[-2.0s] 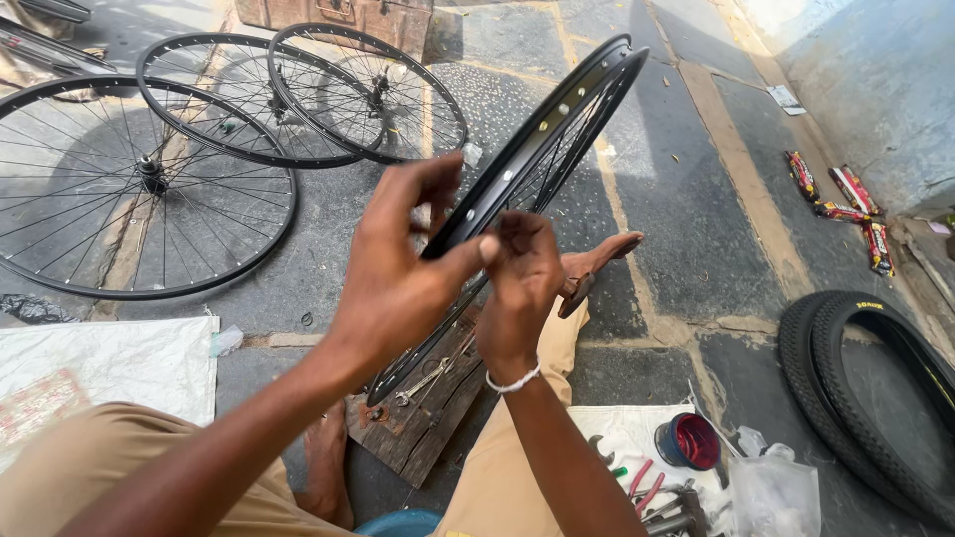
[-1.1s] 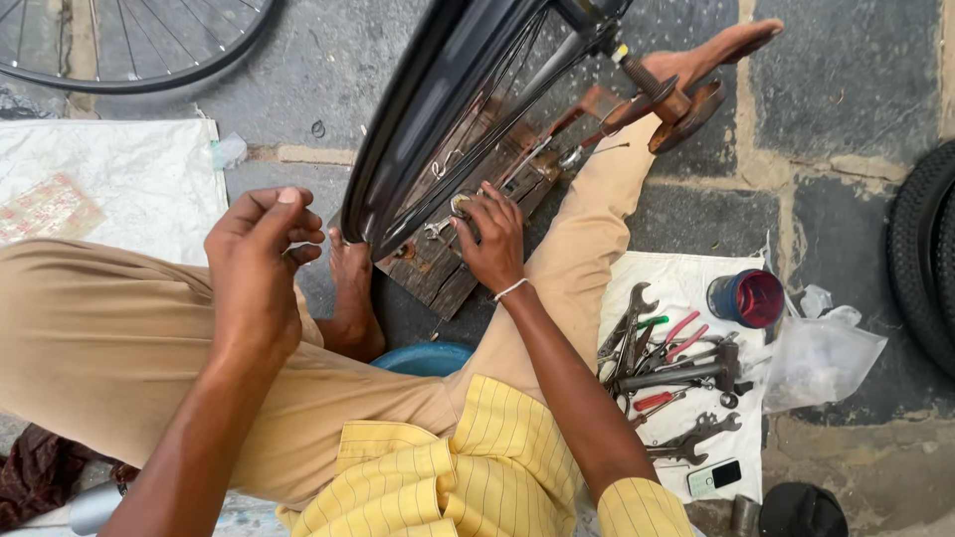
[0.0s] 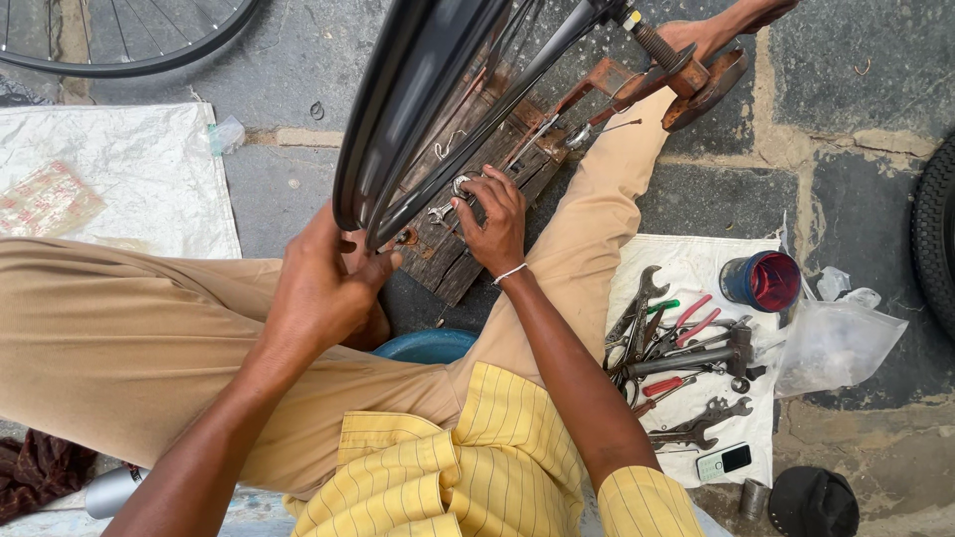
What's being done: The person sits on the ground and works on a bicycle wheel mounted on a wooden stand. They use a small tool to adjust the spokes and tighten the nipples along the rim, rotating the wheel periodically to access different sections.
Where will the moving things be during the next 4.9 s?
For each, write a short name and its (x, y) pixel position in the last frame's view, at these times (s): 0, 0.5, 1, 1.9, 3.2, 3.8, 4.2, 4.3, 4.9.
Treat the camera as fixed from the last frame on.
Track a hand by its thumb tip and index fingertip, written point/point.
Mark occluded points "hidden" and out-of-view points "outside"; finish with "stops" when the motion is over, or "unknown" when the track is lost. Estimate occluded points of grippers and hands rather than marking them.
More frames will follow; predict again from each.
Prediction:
black spoked bicycle wheel: (455, 104) (458, 101) (562, 36) (500, 50) outside outside outside outside outside
small round metal spoke key: (461, 186) (465, 193) (467, 187) (436, 197) hidden hidden hidden hidden hidden
left hand: (395, 250)/(378, 216) (388, 228)/(366, 219) (500, 25)/outside (377, 257)/(340, 168) (415, 239)/(408, 93) (430, 247)/(369, 96) (433, 246)/(392, 118) (433, 248)/(391, 115) (434, 246)/(402, 67)
right hand: (456, 200)/(462, 187) (456, 203)/(463, 191) (460, 202)/(466, 189) (433, 219)/(450, 194) (454, 178)/(496, 120) (449, 184)/(433, 52) (436, 152)/(442, 70) (432, 159)/(439, 79) (394, 217)/(466, 144)

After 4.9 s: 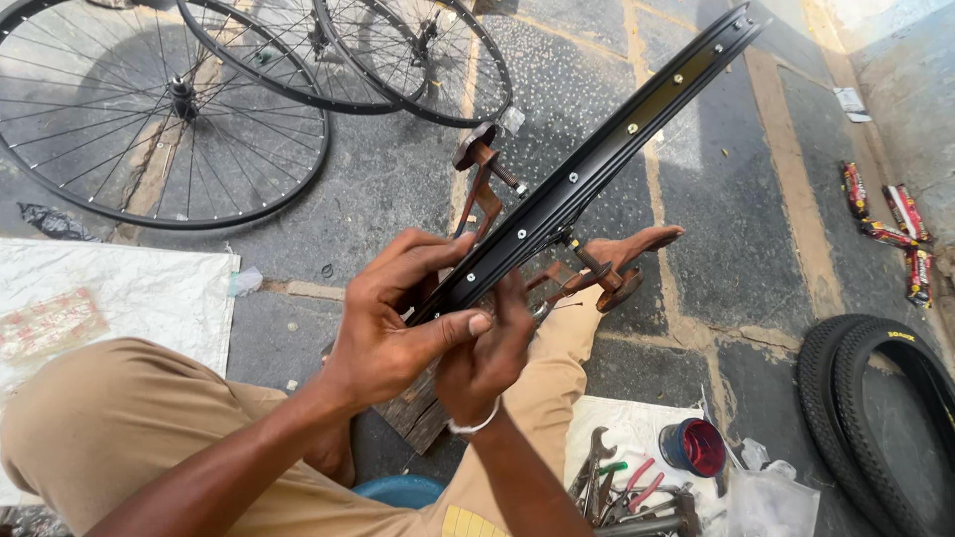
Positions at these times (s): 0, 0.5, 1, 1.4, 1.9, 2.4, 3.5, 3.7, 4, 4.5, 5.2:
black spoked bicycle wheel: (570, 182) (574, 186) (566, 204) (574, 194) (582, 181) (583, 194) (575, 208) (570, 207) (569, 208) (566, 216) (477, 266)
small round metal spoke key: hidden hidden hidden (518, 297) hidden hidden hidden (508, 290) (502, 305) (475, 338) (458, 359)
left hand: (488, 324)/(474, 241) (418, 296)/(448, 242) (387, 285)/(442, 235) (442, 284)/(456, 247) (452, 300)/(458, 278) (452, 308)/(454, 280) (464, 305)/(463, 295) (459, 302)/(458, 285) (461, 301)/(459, 272) (471, 273)/(462, 268) (281, 286)/(302, 295)
right hand: (459, 314)/(496, 279) (506, 292)/(485, 222) (484, 272)/(495, 245) (507, 309)/(522, 288) (509, 279)/(517, 258) (484, 308)/(514, 288) (492, 306)/(475, 287) (506, 307)/(504, 285) (483, 332)/(514, 298) (497, 277)/(488, 259) (455, 366)/(466, 360)

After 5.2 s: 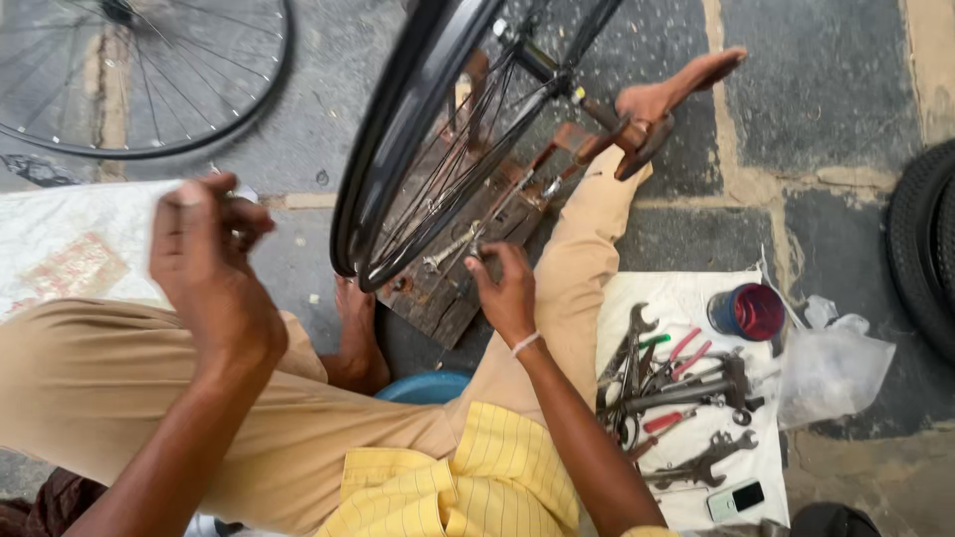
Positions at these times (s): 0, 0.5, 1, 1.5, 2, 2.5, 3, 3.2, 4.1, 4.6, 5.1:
black spoked bicycle wheel: (455, 127) (455, 127) (455, 127) (430, 146) (434, 71) (468, 120) (463, 121) (456, 99) (452, 5) (432, 10) outside
small round metal spoke key: (475, 249) (452, 234) (452, 233) (452, 235) (452, 240) (450, 234) (452, 231) (461, 226) hidden hidden hidden
left hand: (212, 197)/(248, 203) (283, 238)/(298, 245) (318, 261)/(322, 241) (386, 287)/(372, 279) (386, 141)/(342, 92) (395, 222)/(370, 204) (363, 270)/(349, 243) (353, 271)/(333, 210) (406, 253)/(361, 155) (397, 247)/(361, 171) (391, 255)/(365, 140)
right hand: (472, 257)/(484, 249) (444, 245)/(451, 235) (445, 243)/(452, 233) (445, 245)/(452, 235) (446, 245)/(451, 234) (444, 243)/(450, 234) (446, 242)/(452, 234) (454, 236)/(463, 225) (429, 220)/(421, 128) (384, 214)/(362, 134) (377, 232)/(432, 181)

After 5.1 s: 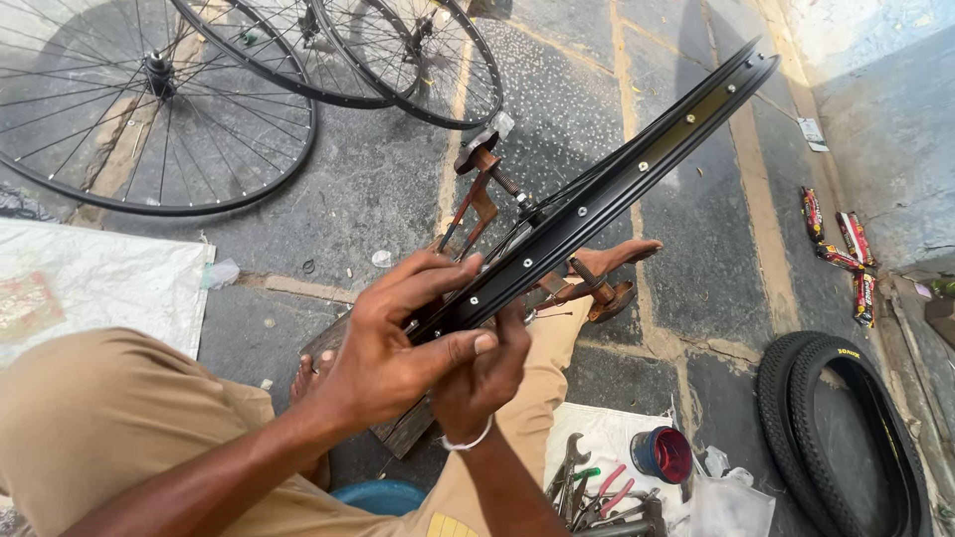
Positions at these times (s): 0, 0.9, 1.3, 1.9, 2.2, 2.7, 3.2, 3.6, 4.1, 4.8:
small round metal spoke key: hidden hidden (509, 314) (537, 294) (535, 297) hidden hidden hidden hidden hidden
left hand: (491, 348)/(480, 265) (497, 355)/(471, 281) (489, 351)/(470, 285) (490, 359)/(471, 294) (488, 360)/(473, 298) (491, 355)/(472, 289) (476, 344)/(488, 309) (483, 365)/(496, 328) (501, 348)/(492, 309) (499, 347)/(483, 294)
right hand: (457, 330)/(497, 300) (468, 285)/(493, 268) (514, 318)/(527, 296) (524, 305)/(544, 278) (521, 299)/(552, 278) (542, 264)/(511, 273) (508, 319)/(531, 283) (527, 300)/(522, 289) (527, 304)/(530, 274) (532, 284)/(510, 283)

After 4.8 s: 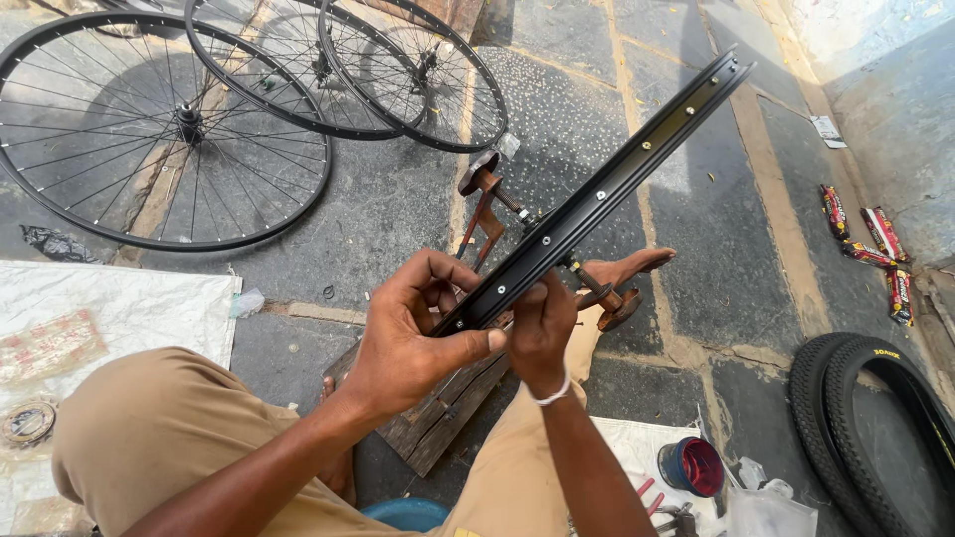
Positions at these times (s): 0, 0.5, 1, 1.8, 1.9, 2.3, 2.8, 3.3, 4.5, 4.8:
black spoked bicycle wheel: (589, 206) (550, 249) (466, 283) (466, 283) (466, 283) (466, 283) (466, 283) (468, 282) (469, 278) (500, 283)
small round metal spoke key: hidden (605, 267) (484, 382) (444, 353) stops
left hand: (495, 340)/(477, 292) (592, 246)/(584, 149) (277, 298)/(318, 303) (330, 297)/(354, 314) (333, 297)/(357, 315) (339, 298)/(361, 317) unknown
right hand: (528, 282)/(509, 284) (605, 279)/(603, 271) (481, 381)/(481, 382) (437, 364)/(445, 357) stops

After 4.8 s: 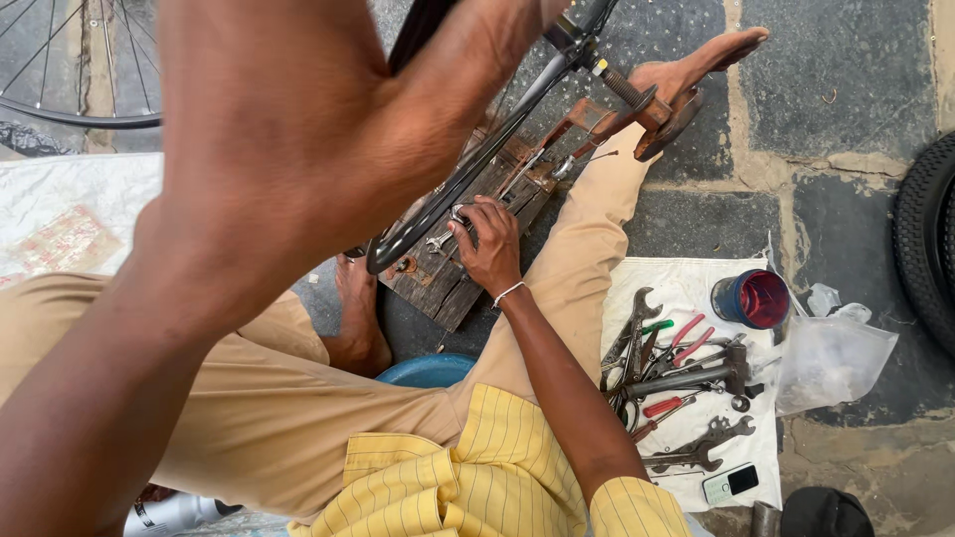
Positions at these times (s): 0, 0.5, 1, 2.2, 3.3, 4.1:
black spoked bicycle wheel: (492, 127) (424, 138) (461, 98) outside outside outside
left hand: (488, 21)/(456, 15) (394, 261)/(375, 254) (336, 274)/(308, 208) (408, 242)/(372, 122) (394, 249)/(363, 154) (415, 251)/(355, 125)
right hand: (453, 222)/(461, 212) (452, 224)/(458, 214) (442, 226)/(453, 210) (403, 210)/(456, 145) (389, 202)/(424, 164) (442, 180)/(443, 79)

